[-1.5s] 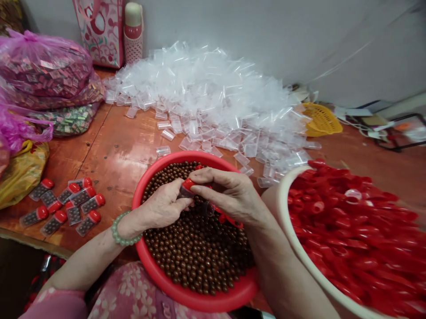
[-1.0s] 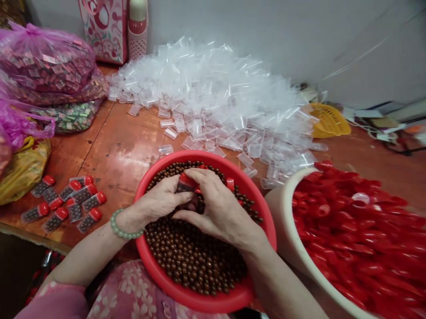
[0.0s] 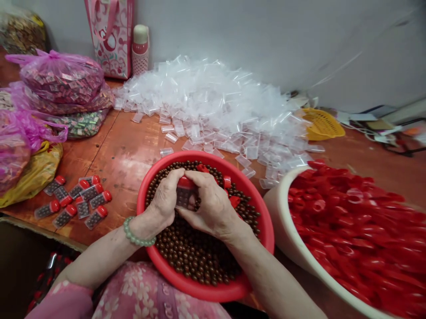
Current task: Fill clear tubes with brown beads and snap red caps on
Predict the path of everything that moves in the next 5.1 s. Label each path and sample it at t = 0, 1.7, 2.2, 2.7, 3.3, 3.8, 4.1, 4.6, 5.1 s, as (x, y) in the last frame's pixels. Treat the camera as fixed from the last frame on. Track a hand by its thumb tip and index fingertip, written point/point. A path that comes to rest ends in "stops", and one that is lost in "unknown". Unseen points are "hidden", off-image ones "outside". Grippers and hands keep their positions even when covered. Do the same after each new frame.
clear tube of brown beads: (184, 196) (111, 221) hidden hidden hidden hidden hidden hidden hidden
red cap: (186, 183) (111, 209) hidden hidden hidden hidden hidden hidden hidden
clear tube of brown beads: hidden (210, 205) (212, 204) (205, 199) (199, 204) (188, 201) (186, 196) (178, 194) (177, 192)
left hand: (181, 170)/(188, 179) (112, 201)/(128, 198) unknown
right hand: (178, 199)/(181, 173) (202, 196)/(201, 172) (207, 210)/(207, 195) (202, 205)/(205, 190) (196, 210)/(199, 195) (194, 205)/(193, 200) (193, 206)/(189, 193) (183, 214)/(173, 182) (195, 183)/(194, 177)

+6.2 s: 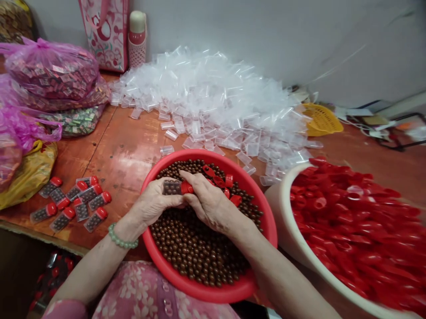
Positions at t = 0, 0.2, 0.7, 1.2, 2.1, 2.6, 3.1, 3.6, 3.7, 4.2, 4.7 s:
clear tube of brown beads: (172, 188) (173, 190) (177, 191) (177, 190) (178, 193) (181, 195) (182, 197) (182, 196) (182, 196) stops
red cap: (187, 188) (188, 190) (199, 178) (195, 177) (196, 174) (188, 180) (184, 185) (202, 182) (194, 184) (199, 183) (205, 174)
left hand: (191, 202)/(186, 189) (189, 207)/(189, 192) (194, 201)/(190, 194) (192, 201)/(192, 196) (191, 211)/(193, 191) (187, 214)/(197, 197) (193, 213)/(198, 203) (193, 210)/(197, 198) (194, 210)/(198, 198) (194, 208)/(198, 195) (193, 204)/(200, 192)
right hand: (184, 193)/(176, 173) (186, 196)/(178, 174) (195, 183)/(199, 172) (196, 183)/(198, 168) (198, 175)/(196, 163) (192, 181)/(185, 169) (189, 187)/(179, 179) (203, 185)/(193, 176) (199, 186)/(188, 178) (203, 185)/(193, 178) (208, 176)/(206, 163)

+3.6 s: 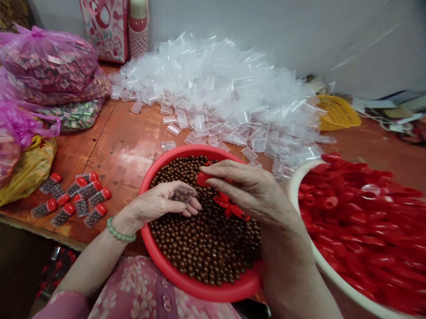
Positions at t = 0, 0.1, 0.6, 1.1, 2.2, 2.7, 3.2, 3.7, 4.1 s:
clear tube of brown beads: (182, 194) (183, 194) (183, 192) (186, 194) (181, 191) (178, 190) (177, 193) (174, 195) (227, 189)
red cap: (204, 180) (196, 182) (201, 181) (208, 171) (183, 182) (181, 179) (178, 182) (176, 179) (248, 173)
left hand: (194, 208)/(198, 197) (194, 209)/(199, 196) (195, 207)/(199, 193) (194, 202)/(202, 190) (193, 205)/(196, 198) (195, 198)/(194, 198) (192, 203)/(191, 201) (175, 164)/(194, 179) (167, 157)/(200, 179)
right hand: (205, 183)/(194, 173) (201, 184)/(189, 175) (204, 183)/(194, 175) (210, 173)/(208, 160) (187, 184)/(179, 175) (172, 208)/(172, 173) (173, 200)/(173, 172) (164, 207)/(170, 167) (191, 195)/(215, 156)

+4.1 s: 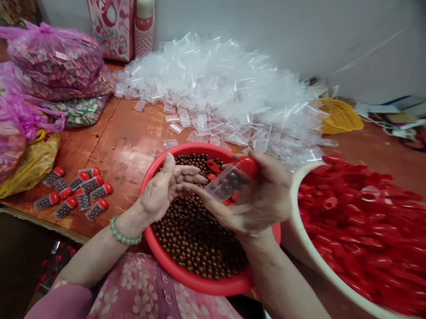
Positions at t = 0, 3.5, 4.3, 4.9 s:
clear plastic tube: (170, 144) hidden hidden (185, 154)
left hand: (169, 151)/(200, 174) (174, 152)/(179, 152) unknown
right hand: (192, 189)/(216, 151) (200, 178)/(198, 178) (199, 175)/(194, 173) (188, 170)/(178, 147)

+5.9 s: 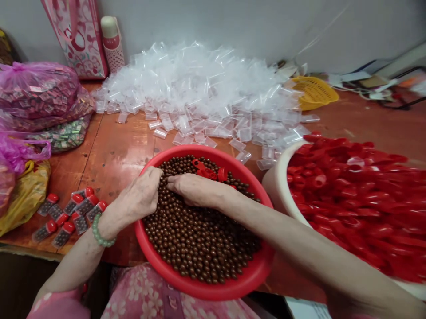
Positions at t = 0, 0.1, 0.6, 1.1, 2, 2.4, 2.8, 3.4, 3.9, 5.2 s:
clear plastic tube: (165, 186) (166, 187) (172, 191) hidden hidden hidden (182, 198) (177, 198) (172, 194) (169, 202)
clear plastic tube: (183, 185) (183, 189) (182, 206) (212, 205) (205, 192) (210, 190) (194, 186) (182, 184) (184, 187) hidden
left hand: (153, 189)/(162, 187) (152, 189)/(162, 188) (164, 189)/(172, 192) (176, 206)/(187, 211) (174, 192)/(173, 195) (185, 214)/(192, 224) (186, 217)/(189, 198) (186, 219)/(189, 193) (180, 205)/(186, 182) (181, 217)/(181, 203)
right hand: (179, 193)/(173, 195) (182, 198)/(172, 199) (188, 218)/(173, 204) (216, 218)/(200, 201) (207, 202)/(198, 187) (211, 200)/(205, 186) (195, 196)/(186, 182) (177, 190)/(170, 183) (178, 194)/(172, 186) (182, 214)/(194, 210)

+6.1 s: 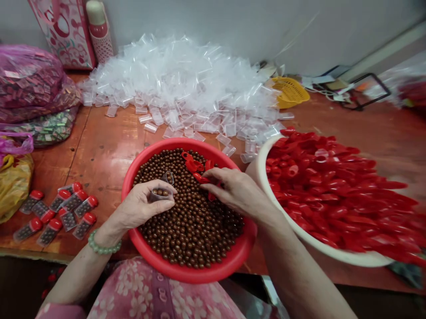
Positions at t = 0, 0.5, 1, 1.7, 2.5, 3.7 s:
clear plastic tube: (160, 195) (162, 195) (156, 187) (160, 191) stops
red cap: (202, 179) (188, 186) (173, 191) (177, 181) (164, 186) (161, 182)
left hand: (178, 205)/(176, 196) (185, 200)/(177, 195) (177, 195)/(171, 189) (181, 195)/(174, 192) (181, 202)/(182, 202) (181, 196)/(175, 205)
right hand: (202, 185)/(201, 183) (191, 171)/(194, 163) (180, 193)/(169, 185) (188, 183)/(178, 175) (169, 189)/(159, 182) (158, 206)/(155, 173)

